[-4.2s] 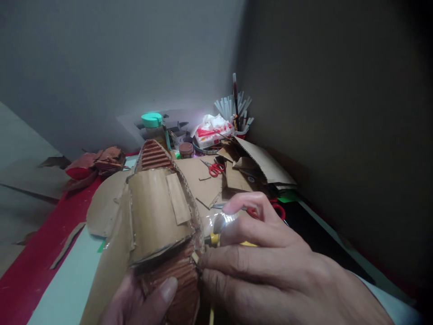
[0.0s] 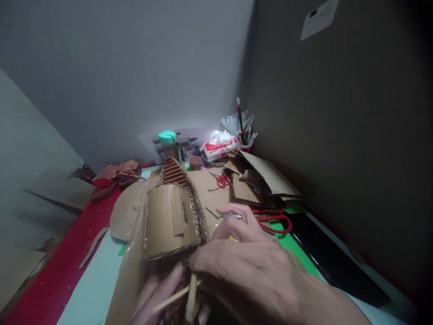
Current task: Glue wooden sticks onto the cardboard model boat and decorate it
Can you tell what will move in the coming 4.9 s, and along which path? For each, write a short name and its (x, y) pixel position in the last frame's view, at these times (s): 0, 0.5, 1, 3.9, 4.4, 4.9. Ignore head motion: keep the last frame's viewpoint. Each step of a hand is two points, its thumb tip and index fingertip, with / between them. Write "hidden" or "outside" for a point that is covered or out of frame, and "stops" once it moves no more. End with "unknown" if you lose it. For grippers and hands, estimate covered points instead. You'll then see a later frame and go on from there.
cardboard model boat: hidden hidden (164, 253) hidden (148, 220) (137, 212)
wooden stick oar with cardboard blade: (180, 294) (191, 254) (168, 276) hidden (143, 261) (141, 236)
right hand: (208, 264)/(200, 270) (202, 271)/(196, 259) (176, 279)/(178, 284) (235, 209)/(236, 222) (176, 304)/(170, 254) (190, 277)/(208, 310)

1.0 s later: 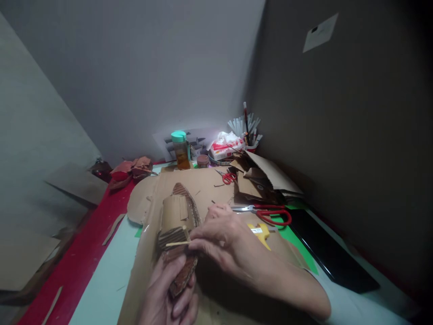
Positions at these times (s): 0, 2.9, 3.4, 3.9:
cardboard model boat: (179, 230) hidden (166, 202) (158, 195)
wooden stick oar with cardboard blade: (184, 243) hidden (162, 234) (161, 215)
right hand: (191, 245)/(192, 251) (240, 198)/(240, 209) (190, 267)/(184, 231) (202, 243)/(216, 268)

